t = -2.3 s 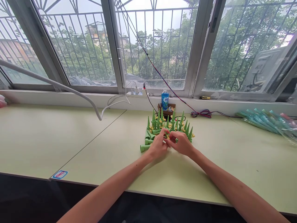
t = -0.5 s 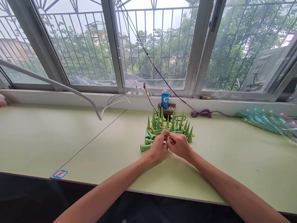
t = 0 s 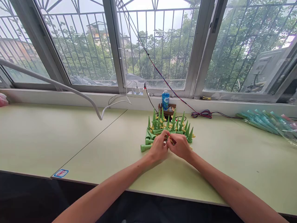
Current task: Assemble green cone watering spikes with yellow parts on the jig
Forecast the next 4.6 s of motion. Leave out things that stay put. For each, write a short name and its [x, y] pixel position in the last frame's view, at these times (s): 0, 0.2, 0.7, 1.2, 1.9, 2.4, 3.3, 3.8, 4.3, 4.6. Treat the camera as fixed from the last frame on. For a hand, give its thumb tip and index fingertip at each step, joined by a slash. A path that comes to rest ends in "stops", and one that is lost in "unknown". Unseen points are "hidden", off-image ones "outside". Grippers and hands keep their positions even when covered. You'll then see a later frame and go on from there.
green cone watering spike with yellow valve: [166, 138] [166, 138] [161, 131] [144, 110] [149, 117] stops
left hand: [169, 144]/[171, 138] [169, 144]/[171, 137] [167, 134]/[164, 129] [148, 114]/[149, 110] [149, 120]/[152, 116] [150, 122]/[153, 116] [158, 130]/[154, 129] [159, 131]/[155, 131] [157, 132]/[155, 132] [157, 131]/[155, 132]

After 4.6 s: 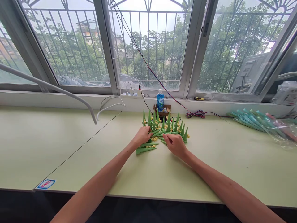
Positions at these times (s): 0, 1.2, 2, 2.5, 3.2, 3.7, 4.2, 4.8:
green cone watering spike: [155, 133] [160, 130] [163, 134] [157, 130] [149, 124] [145, 122] stops
left hand: [152, 133]/[151, 134] [157, 131]/[157, 130] [164, 141]/[164, 139] [159, 133]/[155, 134] [153, 126]/[151, 129] [149, 123]/[149, 128] [150, 123]/[147, 130] [150, 123]/[147, 130]
right hand: [164, 135]/[172, 143] [166, 133]/[166, 138] [166, 133]/[168, 137] [164, 136]/[163, 136] [160, 144]/[155, 142] [159, 145]/[157, 146] [154, 138]/[151, 137] [153, 137]/[152, 137]

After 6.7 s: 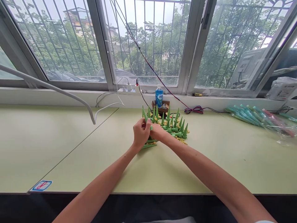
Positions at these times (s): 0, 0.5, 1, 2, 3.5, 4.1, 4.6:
green cone watering spike: [146, 118] [146, 118] [152, 122] [158, 128] stops
small yellow valve part: hidden hidden [158, 131] [163, 130] [164, 131] [164, 131] [162, 131]
left hand: [150, 120]/[148, 128] [149, 120]/[147, 127] [157, 124]/[152, 131] [163, 130]/[159, 133] [164, 130]/[161, 132] stops
right hand: [149, 131]/[146, 131] [150, 132]/[147, 133] [159, 134]/[160, 138] [166, 131]/[163, 131] [166, 130]/[168, 134] [165, 130]/[169, 137] [163, 134]/[162, 131]

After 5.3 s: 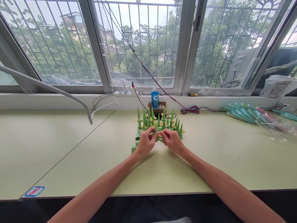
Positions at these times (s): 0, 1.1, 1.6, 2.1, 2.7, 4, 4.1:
green cone watering spike: [156, 131] [157, 132] [160, 137] [159, 135] [160, 134] [159, 130] [159, 130]
left hand: [160, 133]/[159, 134] [155, 128]/[155, 129] [160, 132]/[159, 131] [161, 133]/[158, 129] [154, 126]/[158, 142] [160, 131]/[159, 136] [161, 133]/[160, 134]
right hand: [161, 132]/[163, 139] [163, 129]/[164, 135] stops

